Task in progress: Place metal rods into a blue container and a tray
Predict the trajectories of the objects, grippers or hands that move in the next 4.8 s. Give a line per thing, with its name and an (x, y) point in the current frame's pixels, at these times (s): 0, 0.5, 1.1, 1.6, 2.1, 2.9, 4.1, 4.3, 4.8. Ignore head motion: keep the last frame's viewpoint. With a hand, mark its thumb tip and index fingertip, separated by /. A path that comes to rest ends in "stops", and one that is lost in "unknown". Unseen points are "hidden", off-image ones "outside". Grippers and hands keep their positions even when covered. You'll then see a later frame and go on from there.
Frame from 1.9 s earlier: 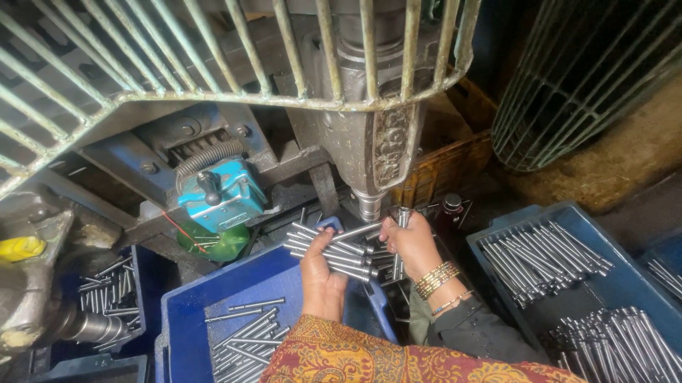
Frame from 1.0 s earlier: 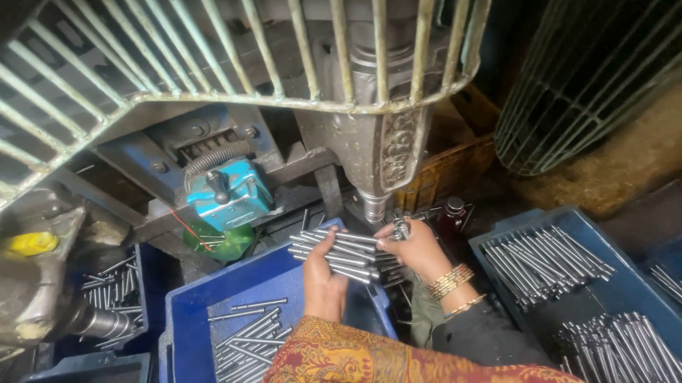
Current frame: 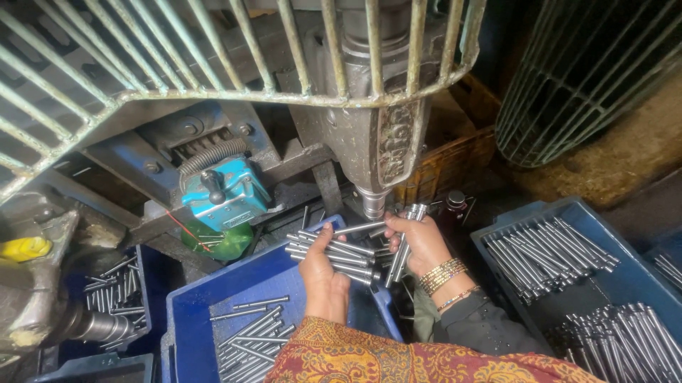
bundle of steel rods: (406, 244) (404, 245) (407, 244) (407, 241) (431, 220) (406, 241) (408, 237) (413, 227) (407, 241)
right hand: (383, 217)/(392, 220) (399, 212)/(400, 216) (382, 222)/(389, 222) (382, 216)/(389, 220) (418, 196)/(420, 200) (383, 220)/(391, 222) (387, 219)/(392, 218) (409, 198)/(407, 208) (381, 232)/(387, 229)

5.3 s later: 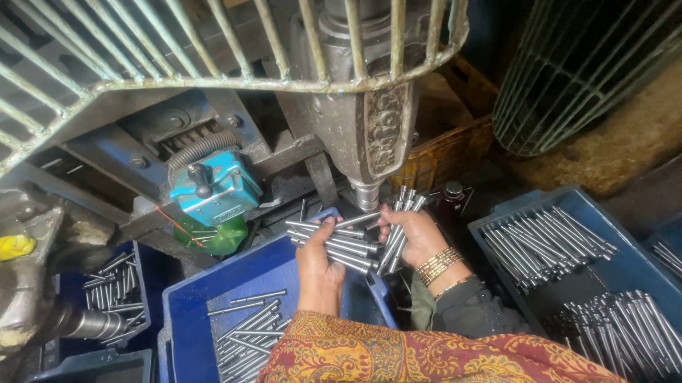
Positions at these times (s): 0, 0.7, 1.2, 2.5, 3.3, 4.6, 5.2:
left hand: (335, 219)/(321, 220) (338, 220)/(324, 222) (345, 225)/(336, 218) (334, 218)/(331, 225) (329, 221)/(318, 219) (316, 212)/(325, 225) (336, 224)/(324, 216)
right hand: (378, 211)/(383, 216) (380, 210)/(387, 212) (376, 222)/(382, 219) (377, 213)/(387, 211) (378, 221)/(384, 220) (380, 214)/(387, 213) (378, 226)/(389, 225)

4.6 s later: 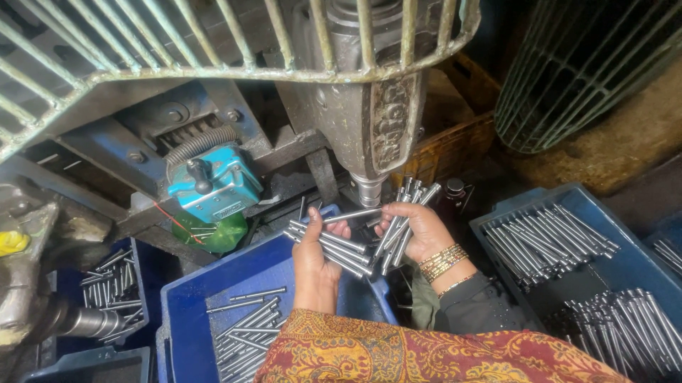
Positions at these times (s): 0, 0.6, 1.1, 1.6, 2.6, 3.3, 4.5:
left hand: (316, 208)/(325, 222) (336, 221)/(324, 213) (330, 219)/(323, 214) (319, 215)/(315, 219) (317, 215)/(310, 221) (343, 227)/(342, 223) (326, 218)/(324, 215)
right hand: (381, 211)/(387, 209) (378, 223)/(389, 222) (377, 230)/(387, 222) (384, 212)/(389, 214) (380, 213)/(385, 213) (402, 194)/(401, 202) (378, 212)/(387, 207)

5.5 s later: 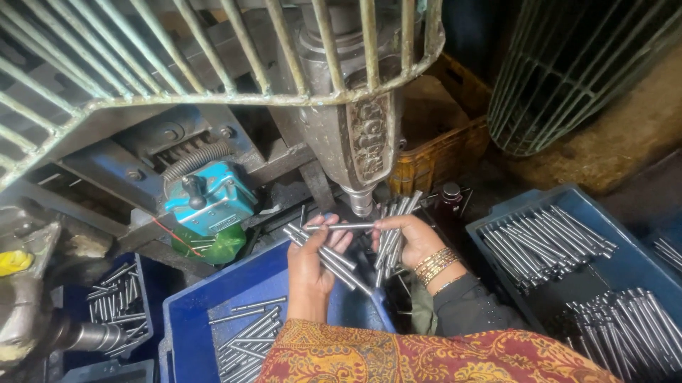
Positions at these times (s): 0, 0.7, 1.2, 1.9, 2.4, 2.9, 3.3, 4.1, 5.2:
bundle of steel rods: (393, 236) (397, 227) (401, 238) (392, 232) (391, 230) (389, 231) (391, 231) (375, 250) (391, 231)
left hand: (328, 227)/(323, 220) (324, 222)/(326, 223) (344, 236)/(341, 216) (320, 225)/(319, 224) (322, 226)/(318, 223) (318, 227)/(316, 224) (316, 229)/(317, 224) (332, 229)/(323, 220) (316, 216)/(324, 237)
right hand: (374, 228)/(376, 227) (374, 221)/(384, 211) (387, 225)/(391, 221) (376, 221)/(382, 218) (376, 221)/(382, 217) (375, 221)/(382, 216) (376, 219)/(383, 216) (358, 237)/(361, 234) (379, 216)/(385, 213)

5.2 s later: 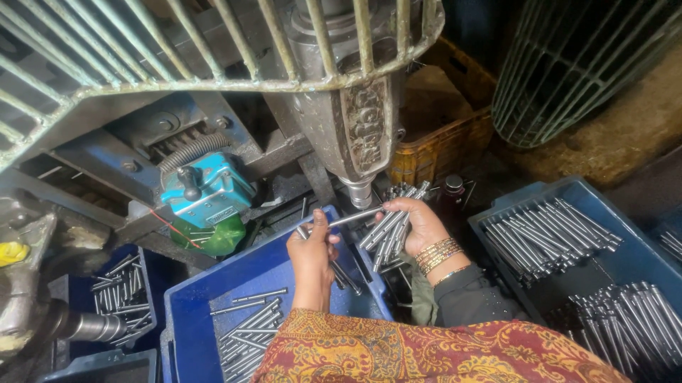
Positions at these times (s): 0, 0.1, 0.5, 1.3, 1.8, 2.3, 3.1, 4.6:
bunch of steel rods: (331, 262) (331, 261) (328, 262) (327, 242) (330, 243) (331, 242) (331, 243) (341, 220)
left hand: (317, 208)/(326, 229) (318, 208)/(327, 229) (327, 213)/(332, 233) (326, 222)/(308, 206) (338, 225)/(310, 203) (340, 227)/(313, 208) (340, 225)/(318, 208) (332, 209)/(329, 220)
right hand: (381, 208)/(387, 205) (381, 207)/(388, 205) (380, 208)/(387, 206) (378, 216)/(376, 216) (377, 206)/(382, 207) (380, 205)/(388, 206) (381, 205)/(388, 206) (377, 202)/(382, 206)

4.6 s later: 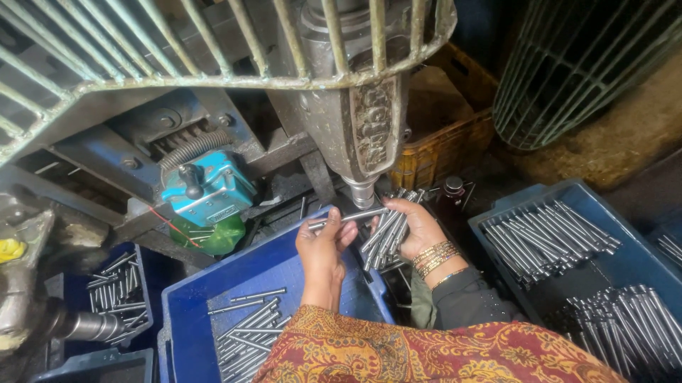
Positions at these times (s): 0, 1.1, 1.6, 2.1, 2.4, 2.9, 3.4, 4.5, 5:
bundle of steel rods: (390, 229) (398, 236) (470, 369) (553, 339) (569, 240) (549, 228) (529, 228) hidden hidden
left hand: (334, 208)/(331, 220) (407, 276)/(386, 232) (431, 318)/(434, 307) (424, 318)/(459, 269) (356, 355)/(321, 296) (244, 352)/(195, 319) (213, 355)/(181, 364) (232, 367)/(188, 367) (236, 367)/(192, 366)
right hand: (380, 202)/(384, 206) (381, 228)/(380, 224) (591, 328)/(447, 302) (526, 332)/(505, 310) (552, 244)/(575, 215) (548, 228)/(581, 215) (318, 304)/(302, 250) (275, 327)/(254, 302) (283, 320)/(263, 308)

